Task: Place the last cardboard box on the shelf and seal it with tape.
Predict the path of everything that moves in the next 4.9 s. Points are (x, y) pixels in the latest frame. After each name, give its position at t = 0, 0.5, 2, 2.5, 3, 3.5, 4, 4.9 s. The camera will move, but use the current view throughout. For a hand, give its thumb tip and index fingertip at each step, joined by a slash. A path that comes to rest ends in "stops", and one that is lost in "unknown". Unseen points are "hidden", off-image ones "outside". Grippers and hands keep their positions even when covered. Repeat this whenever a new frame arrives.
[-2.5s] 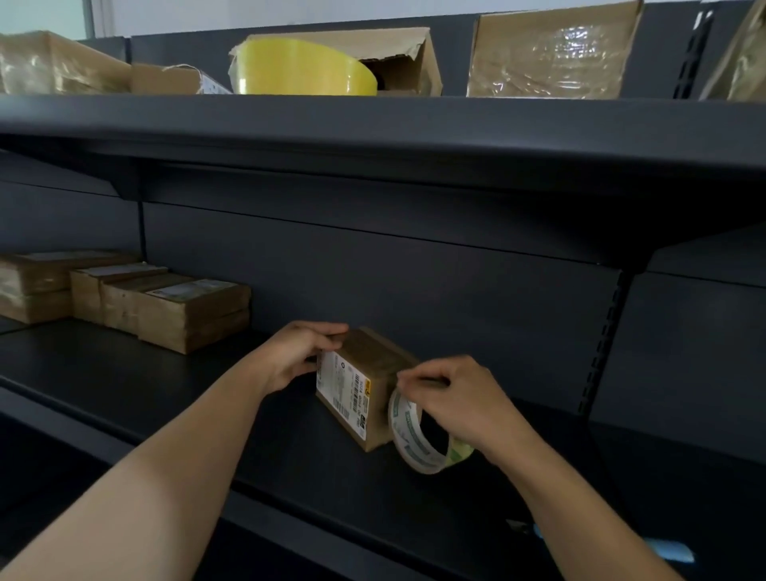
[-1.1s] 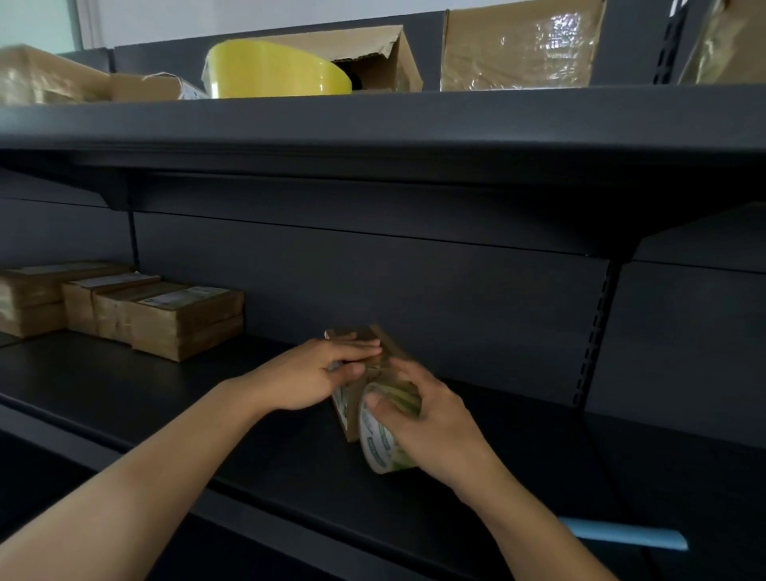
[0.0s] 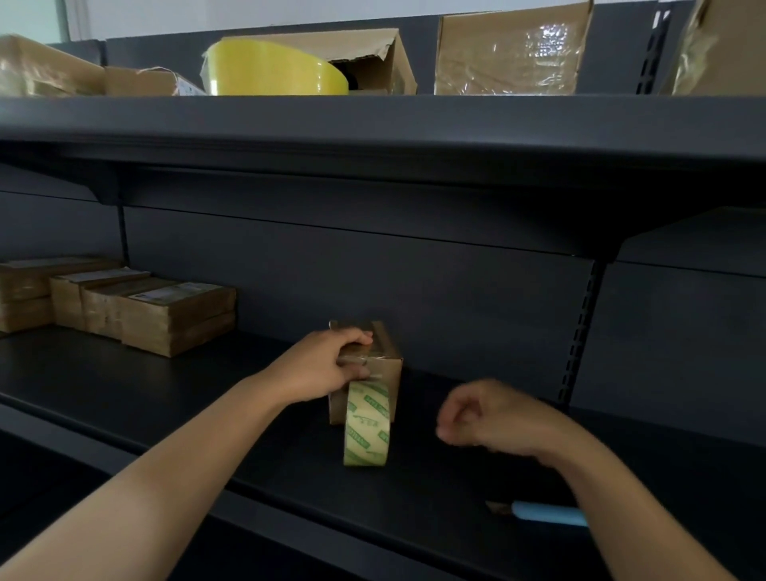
blue utility knife: (569, 516) (573, 507) (427, 377) (436, 372) (412, 354) (405, 357) (401, 351) (412, 362)
left hand: (369, 369)/(376, 334) (368, 367)/(376, 332) (355, 390)/(357, 376) (355, 390)/(358, 382) (354, 385)/(358, 381) (347, 385)/(355, 380) (347, 383)/(356, 381) (341, 387)/(354, 380)
right hand: (429, 435)/(434, 430) (527, 522)/(531, 500) (386, 366)/(390, 370) (392, 367)/(401, 372) (358, 357)/(381, 335) (359, 358)/(380, 338) (350, 352)/(380, 340) (370, 354)/(385, 357)

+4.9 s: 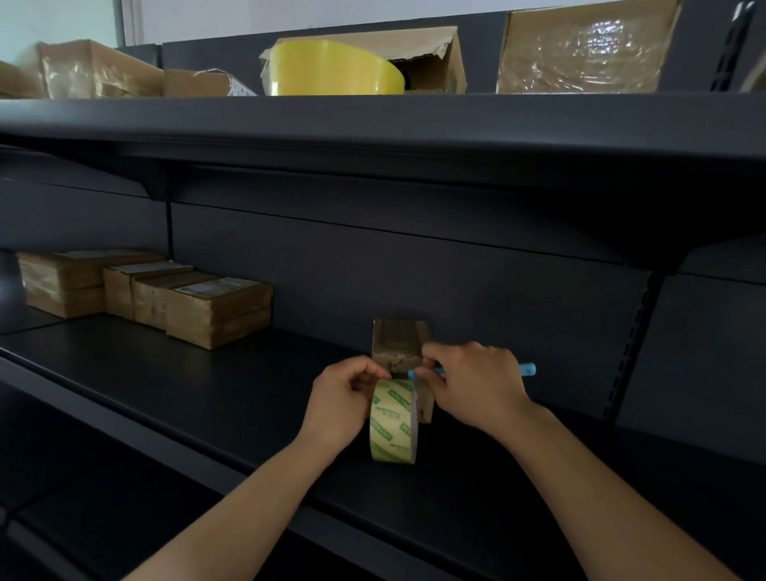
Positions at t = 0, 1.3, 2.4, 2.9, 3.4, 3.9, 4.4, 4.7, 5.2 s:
small cardboard box with shipping label: (402, 362) (402, 362) (402, 362) (402, 362) (402, 362) (402, 362) (402, 362) (404, 372) (423, 371)
green-printed clear tape roll: (394, 422) (411, 435) (404, 433) (423, 436) (431, 449) (449, 483) (454, 487) stops
blue utility knife: (464, 371) (452, 393) (450, 380) (466, 382) (495, 394) (517, 442) (540, 491) stops
left hand: (379, 390)/(392, 384) (395, 398)/(405, 391) (407, 375)/(423, 378) (431, 378)/(426, 376) (425, 389)/(430, 398) (420, 438)/(435, 441) (393, 360)/(396, 355) (380, 386)/(386, 373) (394, 354)/(400, 360)
right hand: (411, 359)/(424, 362) (403, 381)/(412, 387) (420, 364)/(413, 379) (425, 364)/(424, 382) (440, 364)/(443, 377) (472, 443)/(501, 451) (470, 390)/(462, 386) (404, 361)/(399, 325) (439, 350)/(449, 351)

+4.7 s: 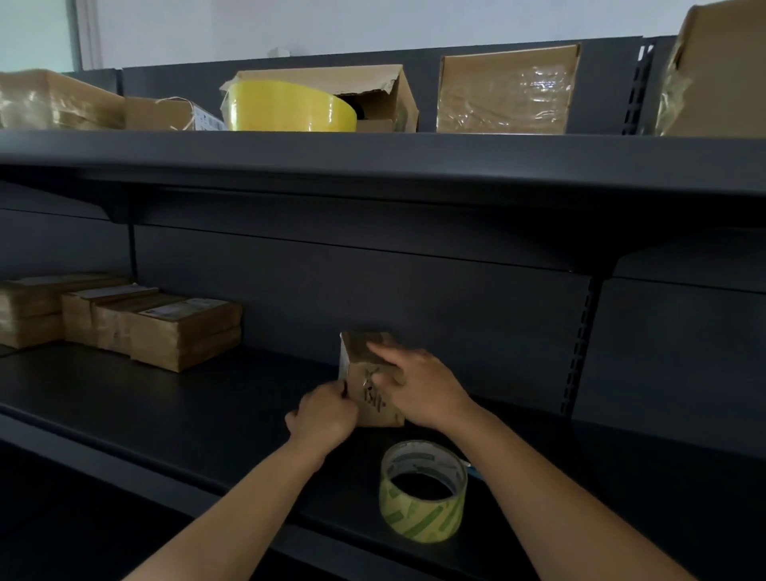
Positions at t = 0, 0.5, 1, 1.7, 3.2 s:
small cardboard box with shipping label: (371, 381) (388, 379) (380, 379) (280, 355) (176, 331)
left hand: (349, 397)/(356, 384) (362, 365)/(369, 370) (343, 358)/(348, 362) (262, 333)/(266, 340) (188, 342)/(196, 331)
right hand: (371, 371)/(366, 336) (404, 358)/(415, 359) (396, 371)/(408, 363) (310, 341)/(325, 337) (237, 334)/(236, 330)

